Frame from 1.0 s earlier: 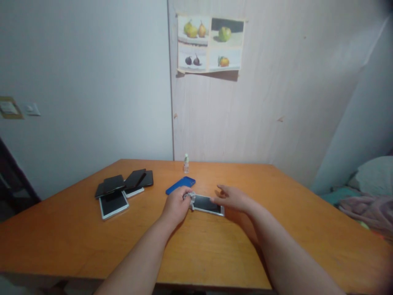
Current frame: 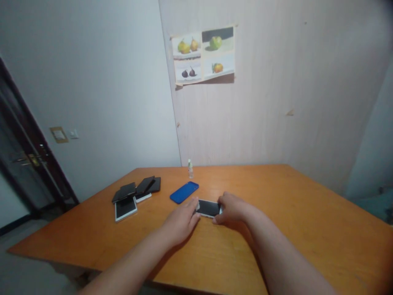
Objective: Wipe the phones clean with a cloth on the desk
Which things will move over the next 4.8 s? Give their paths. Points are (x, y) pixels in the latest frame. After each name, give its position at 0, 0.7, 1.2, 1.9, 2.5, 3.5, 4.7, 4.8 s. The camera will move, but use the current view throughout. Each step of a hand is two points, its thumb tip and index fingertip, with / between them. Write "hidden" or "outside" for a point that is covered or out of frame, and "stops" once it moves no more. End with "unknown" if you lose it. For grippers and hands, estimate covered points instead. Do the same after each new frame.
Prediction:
small light grey cloth: (196, 206) (195, 204) (197, 201) (197, 205) (204, 206) hidden (207, 207) (207, 209)
left hand: (200, 215)/(202, 203) (202, 232)/(197, 205) (207, 228)/(201, 201) (206, 238)/(201, 206) (215, 239)/(207, 208) (225, 239)/(214, 206) (220, 242)/(209, 207) (217, 245)/(209, 209)

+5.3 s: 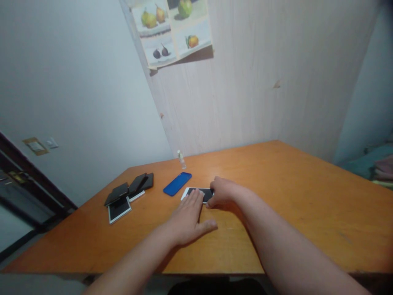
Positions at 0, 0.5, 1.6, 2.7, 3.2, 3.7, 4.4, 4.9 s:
left hand: (213, 223)/(204, 193) (210, 216)/(200, 191) (215, 215)/(207, 192) (212, 215)/(202, 191) (209, 210)/(199, 189) (212, 214)/(202, 190) (209, 199)/(204, 188) (214, 214)/(217, 198)
right hand: (208, 208)/(213, 194) (208, 210)/(212, 195) (209, 209)/(213, 195) (208, 209)/(213, 195) (208, 209)/(213, 195) (208, 208)/(213, 195) (212, 195)/(213, 194) (211, 181)/(211, 185)

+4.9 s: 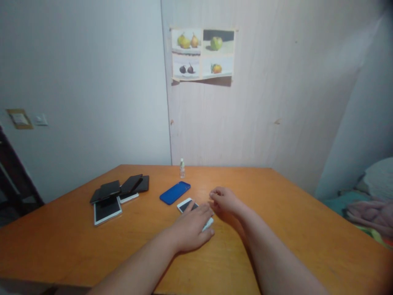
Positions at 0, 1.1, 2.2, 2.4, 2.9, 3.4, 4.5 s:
white smartphone: (195, 213) (201, 208) (199, 207) stops
small light grey cloth: hidden (203, 218) (188, 200) (189, 201) (186, 196) (194, 207) (204, 207)
left hand: (214, 232)/(218, 214) (198, 226)/(209, 220) (186, 192)/(190, 188) (188, 198)/(194, 192) (185, 193)/(186, 194) (192, 207)/(196, 205) (211, 217)/(205, 200)
right hand: (211, 196)/(210, 200) (212, 189)/(212, 195) (205, 221)/(203, 206) (206, 220)/(204, 207) stops

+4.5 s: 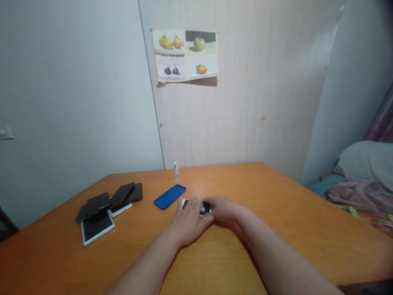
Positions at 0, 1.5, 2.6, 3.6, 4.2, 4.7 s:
small light grey cloth: (202, 209) (189, 205) (199, 209) (202, 212) (196, 210) (192, 206)
left hand: (211, 218)/(203, 201) (204, 214)/(189, 203) (213, 227)/(200, 206) (218, 233)/(201, 207) (214, 231)/(195, 206) (208, 221)/(190, 203)

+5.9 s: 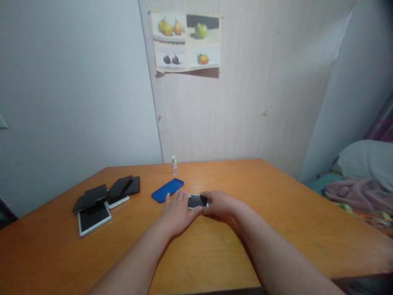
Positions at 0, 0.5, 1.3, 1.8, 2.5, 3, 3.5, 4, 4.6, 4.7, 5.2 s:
small light grey cloth: (196, 200) (192, 196) (197, 199) (196, 198) (190, 199) (186, 199) (186, 198) (190, 198) (190, 198) (190, 198) (194, 198)
left hand: (201, 208)/(189, 195) (202, 207)/(194, 195) (205, 209)/(199, 198) (202, 204)/(196, 195) (198, 201)/(189, 192) (199, 210)/(187, 198) (198, 208)/(187, 196) (202, 210)/(192, 197) (197, 204)/(187, 193) (201, 208)/(192, 195) (200, 205)/(191, 194)

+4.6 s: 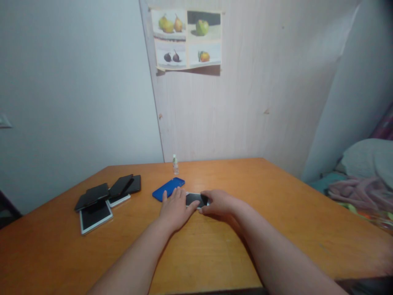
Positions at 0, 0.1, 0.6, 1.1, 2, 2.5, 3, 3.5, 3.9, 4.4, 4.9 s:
small light grey cloth: (191, 197) (191, 197) (195, 197) (198, 198) (206, 199) (200, 197) (194, 195) (196, 199) (193, 197) (197, 199) (191, 197)
left hand: (198, 203)/(188, 192) (202, 207)/(193, 194) (200, 204)/(191, 193) (206, 208)/(200, 195) (210, 210)/(206, 196) (202, 203)/(193, 193) (203, 205)/(195, 193) (206, 212)/(197, 196) (205, 209)/(193, 195) (206, 212)/(198, 197) (203, 206)/(190, 194)

